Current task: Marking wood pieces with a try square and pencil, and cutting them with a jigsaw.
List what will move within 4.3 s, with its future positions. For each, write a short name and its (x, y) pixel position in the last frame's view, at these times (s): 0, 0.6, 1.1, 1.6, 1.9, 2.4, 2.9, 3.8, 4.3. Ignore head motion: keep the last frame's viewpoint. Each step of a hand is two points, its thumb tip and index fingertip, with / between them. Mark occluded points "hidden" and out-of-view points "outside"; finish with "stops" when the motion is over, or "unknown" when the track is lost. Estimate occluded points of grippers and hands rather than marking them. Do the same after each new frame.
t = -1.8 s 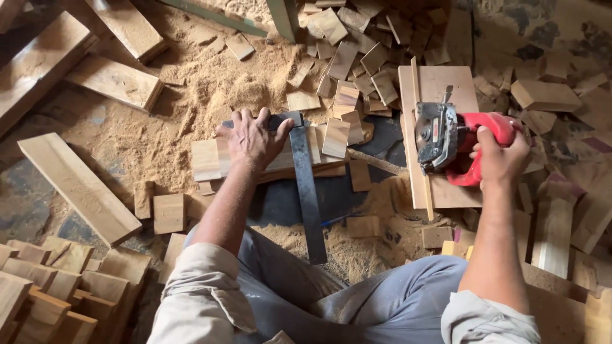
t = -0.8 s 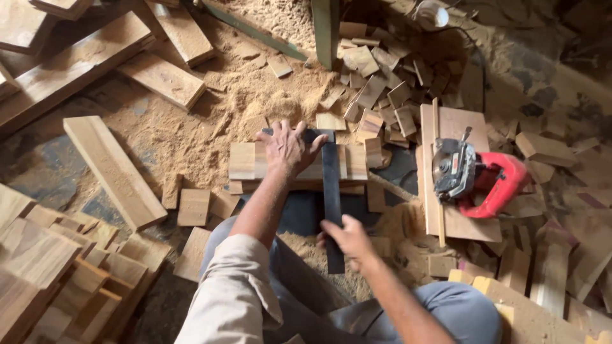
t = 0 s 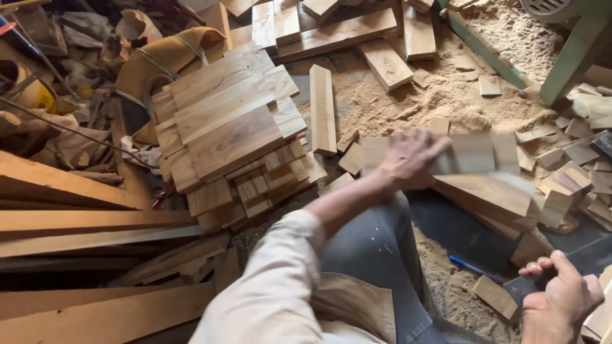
black metal try square: (588, 260) (560, 245) (556, 240) (552, 233) (561, 238) (599, 223) (516, 226) (501, 235) outside
wood plank with notched ends: (440, 156) (253, 78) (205, 109) (205, 109) (205, 109) (203, 114) (212, 139) stops
wood plank with grain pattern: (483, 193) (483, 193) (483, 193) (483, 193) (483, 193) (483, 193) (483, 193) (483, 193) (500, 190)
left hand: (429, 175)/(448, 139) (268, 59)/(227, 35) (148, 93)/(139, 98) (174, 161)/(186, 160) (181, 159)/(148, 152) (281, 155)/(247, 119) (304, 127)/(277, 107) (344, 120)/(318, 96) (433, 195)/(461, 160)
right hand: (555, 255)/(573, 268) (539, 240)/(538, 251) (535, 236)/(535, 244) (526, 233)/(527, 239) (530, 239)/(532, 251) (534, 245)/(540, 251) (491, 255)/(493, 259) (465, 259)/(469, 266) (557, 286)/(560, 295)

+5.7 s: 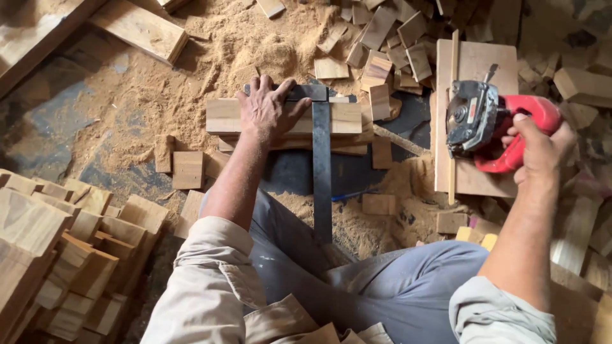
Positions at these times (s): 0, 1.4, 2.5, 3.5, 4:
red power saw with plywood base: (490, 122) (373, 150) (369, 137) (366, 126) (363, 114)
wood plank with grain pattern: (285, 118) (269, 113) (263, 112) (261, 110) (258, 109)
right hand: (523, 120)/(533, 107) (399, 155)/(396, 158) (397, 141)/(395, 146) (394, 127)/(393, 130) (392, 111)/(392, 110)

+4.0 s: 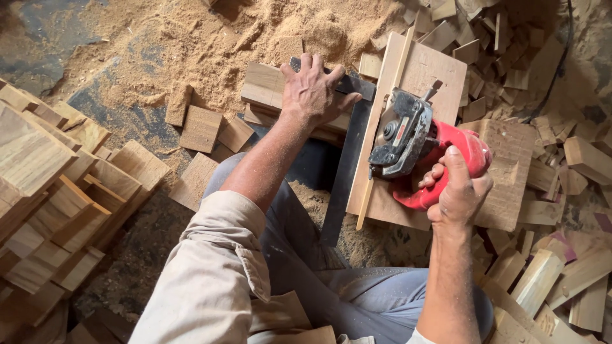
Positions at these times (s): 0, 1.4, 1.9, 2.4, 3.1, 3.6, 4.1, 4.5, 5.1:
black metal try square: (352, 145) (350, 144) (345, 146) (358, 151) (363, 148) (468, 146) (434, 143) (366, 149) (359, 156)
red power saw with plywood base: (421, 141) (501, 172) (498, 164) (505, 178) (521, 183) (521, 183) (521, 183) (521, 183) (503, 178)
wood plank with grain pattern: (311, 97) (323, 100) (318, 104) (335, 110) (339, 107) (334, 107) (341, 113) (337, 116) (333, 115)
left hand: (359, 98)/(337, 74) (360, 94)/(343, 63) (354, 96)/(340, 66) (372, 103)/(349, 72) (374, 102)/(352, 74) (327, 129)/(345, 94) (353, 158)/(367, 99) (362, 106)/(355, 62) (368, 108)/(352, 72)
right hand: (453, 149)/(451, 146) (530, 175)/(531, 177) (532, 157)/(534, 163) (549, 184)/(566, 190) (342, 183)/(343, 188) (416, 175)/(418, 180) (397, 175)/(398, 180) (346, 186)/(350, 190) (548, 187)/(562, 177)

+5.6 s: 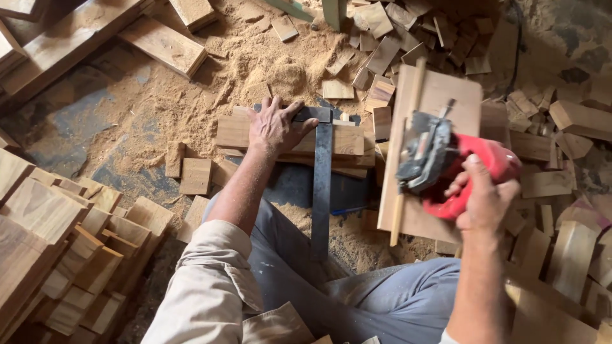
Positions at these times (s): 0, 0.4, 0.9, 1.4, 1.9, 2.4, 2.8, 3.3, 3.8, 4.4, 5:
black metal try square: (322, 167) (325, 166) (325, 161) (325, 162) (325, 161) (324, 160) (323, 160) (320, 158) (320, 153) (322, 160) (325, 164)
red power saw with plywood base: (445, 159) (380, 176) (379, 167) (377, 162) (376, 159) (376, 154) (373, 142) (370, 127) (366, 88) (482, 147) (484, 143)
wood plank with grain pattern: (291, 135) (285, 134) (283, 131) (282, 130) (281, 130) (280, 129) (279, 128) (275, 127) (273, 123) (283, 127) (290, 134)
left hand: (319, 124)/(301, 100) (318, 121)/(300, 104) (318, 119)/(298, 107) (319, 119)/(298, 104) (318, 118)/(298, 104) (318, 117)/(297, 103) (316, 115)/(296, 102) (313, 113)/(294, 101) (311, 109)/(291, 97) (318, 116)/(297, 99) (321, 119)/(297, 105)
right hand: (472, 157)/(469, 163) (397, 183)/(400, 178) (397, 173)/(395, 177) (398, 168)/(397, 172) (397, 164)/(396, 167) (398, 159)/(396, 163) (394, 144)/(393, 146) (393, 125)/(391, 130) (388, 77)/(386, 90) (517, 142)/(511, 150) (502, 139)/(535, 130)

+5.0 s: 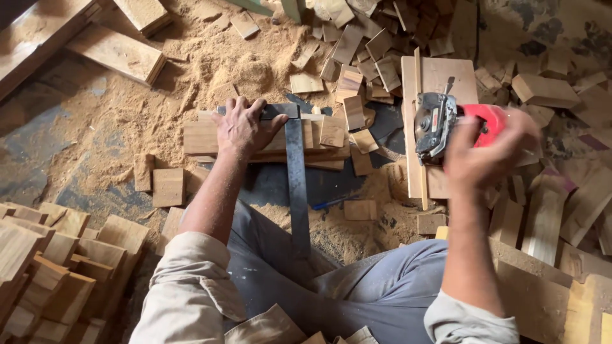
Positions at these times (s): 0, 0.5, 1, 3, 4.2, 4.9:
black metal try square: (296, 164) (297, 166) (301, 162) (297, 151) (291, 162) (292, 159)
red power saw with plywood base: (451, 130) (452, 135) (452, 135) (450, 122) (327, 175) (319, 162)
wood plank with grain pattern: (256, 137) (261, 135) (257, 140) (252, 126) (242, 133) (241, 131)
small square wood offcut: (333, 132) (356, 77) hidden hidden hidden hidden
left hand: (287, 119)/(261, 105) (288, 119)/(264, 102) (278, 128)/(257, 102) (282, 107)/(261, 89) (281, 112)/(253, 98) (279, 106)/(254, 98)
right hand: (467, 124)/(498, 114) (346, 110)/(351, 69) (299, 193)/(299, 198) (489, 123)/(478, 128) (360, 177)/(360, 174) (362, 163)/(362, 165)

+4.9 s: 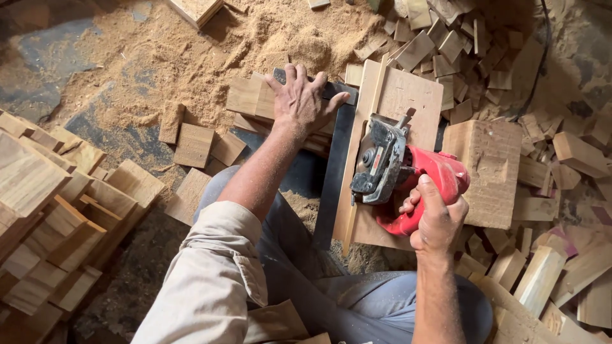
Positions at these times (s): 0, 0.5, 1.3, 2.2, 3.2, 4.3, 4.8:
red power saw with plywood base: (399, 166) (397, 163) (396, 159) (395, 167) (396, 159) (393, 142) (390, 127)
right hand: (425, 178)/(421, 179) (425, 175)/(421, 179) (427, 170)/(425, 171) (426, 179)/(423, 180) (426, 172)/(423, 173) (426, 153)/(426, 151) (427, 135)/(429, 128)

